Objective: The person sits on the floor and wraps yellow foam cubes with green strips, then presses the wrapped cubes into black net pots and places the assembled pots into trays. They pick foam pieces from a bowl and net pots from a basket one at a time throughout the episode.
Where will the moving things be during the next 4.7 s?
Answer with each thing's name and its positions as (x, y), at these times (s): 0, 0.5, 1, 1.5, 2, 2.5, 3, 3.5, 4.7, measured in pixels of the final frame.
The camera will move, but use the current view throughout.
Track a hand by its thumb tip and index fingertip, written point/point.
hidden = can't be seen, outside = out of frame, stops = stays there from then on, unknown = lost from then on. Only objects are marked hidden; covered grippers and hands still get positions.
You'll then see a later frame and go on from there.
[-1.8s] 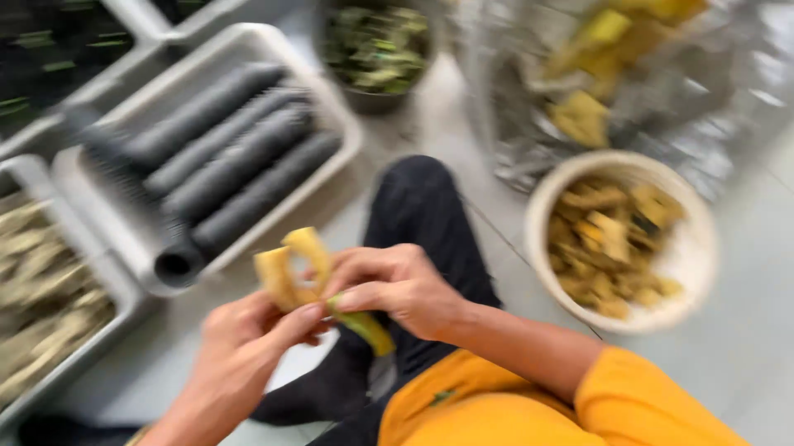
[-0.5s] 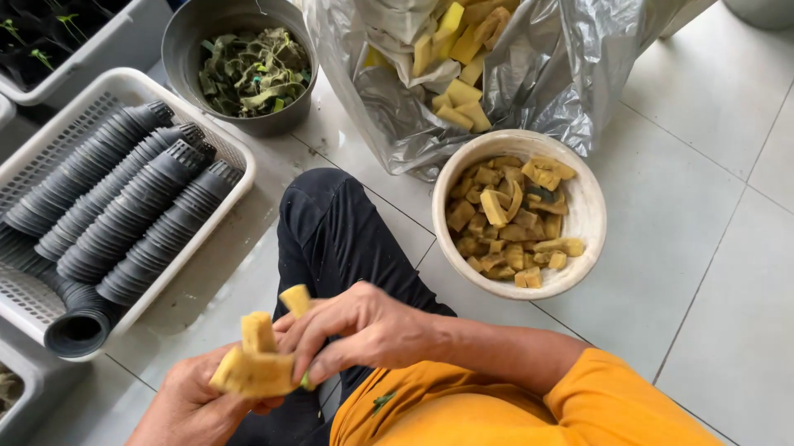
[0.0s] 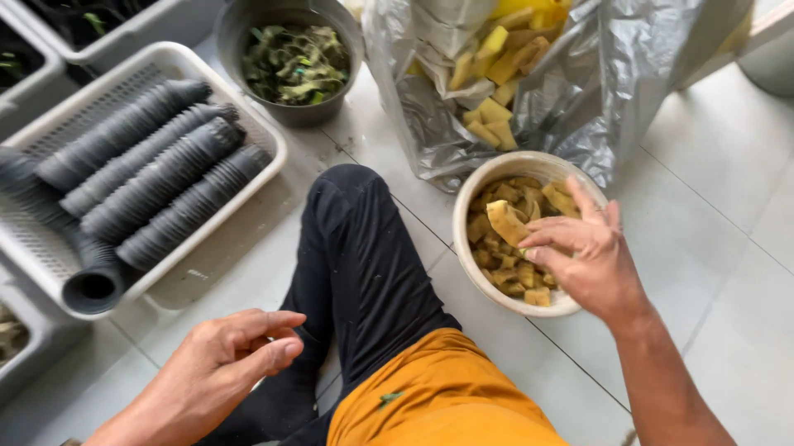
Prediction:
yellow foam strip: (507, 223) (229, 288) (158, 288) (124, 290) (115, 292) outside outside outside outside
green fabric strip: (306, 325) (268, 291) (178, 293) (148, 305) (124, 323) outside outside outside hidden
left hand: (293, 345)/(302, 326) (221, 307)/(246, 277) (172, 296)/(179, 272) (126, 307)/(133, 279) (81, 308)/(108, 297) outside outside outside outside
right hand: (526, 260)/(521, 252) (278, 316)/(258, 315) (187, 279)/(169, 273) (133, 287)/(115, 268) (118, 303)/(109, 282) (61, 348)/(53, 344) outside outside outside

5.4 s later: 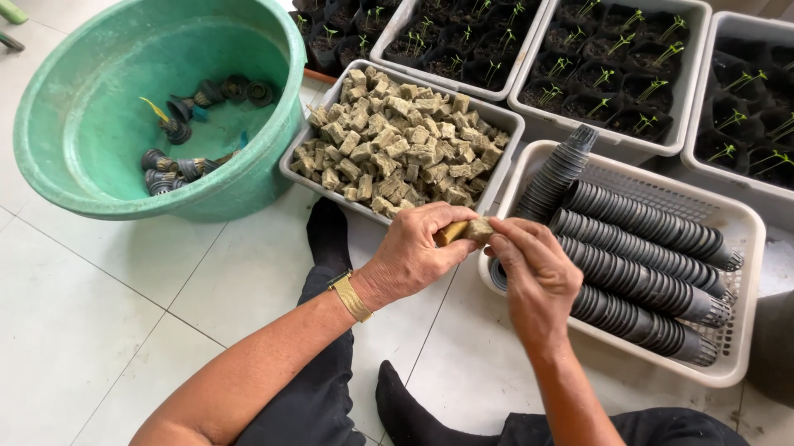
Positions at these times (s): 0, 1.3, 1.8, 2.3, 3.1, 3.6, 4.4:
yellow foam strip: (453, 230) (553, 255) (572, 249) (552, 265) (554, 267) (550, 273) (541, 273)
green fabric strip: hidden (529, 216) (528, 250) (528, 281) hidden hidden (515, 296)
beige rockwool cube: (479, 230) (551, 271) (575, 258) (574, 252) (564, 254) (561, 262) (550, 264)
left hand: (477, 244)/(479, 219) (524, 261)/(557, 233) (554, 267)/(576, 235) (540, 263)/(552, 245) (539, 275)/(549, 250) (544, 292)/(556, 267) (536, 288)/(548, 254)
right hand: (493, 240)/(490, 222) (543, 272)/(567, 239) (581, 263)/(593, 242) (574, 262)/(572, 246) (580, 283)/(581, 259) (566, 282)/(565, 273) (553, 290)/(554, 273)

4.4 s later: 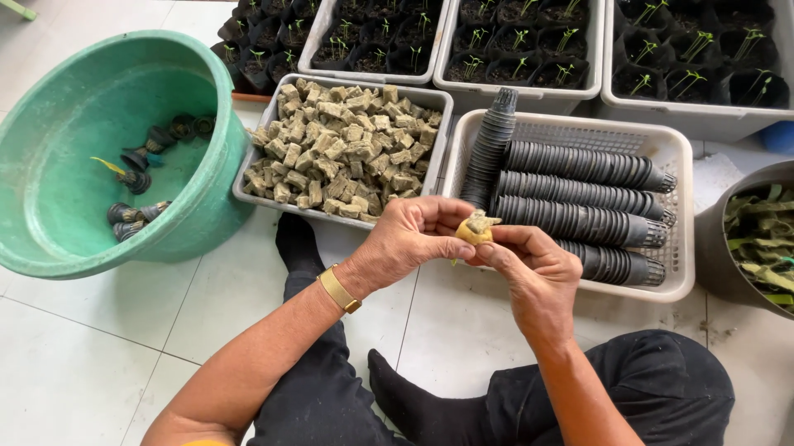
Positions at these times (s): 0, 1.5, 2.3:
yellow foam strip: (473, 233) (480, 225) (559, 215)
green fabric strip: (454, 260) hidden (529, 219)
beige rockwool cube: (479, 222) (492, 217) (573, 209)
left hand: (467, 247)/(475, 213) (459, 234)/(472, 204) (451, 224)/(450, 223)
right hand: (487, 246)/(487, 229) (494, 231)/(494, 214) (565, 225)/(573, 205)

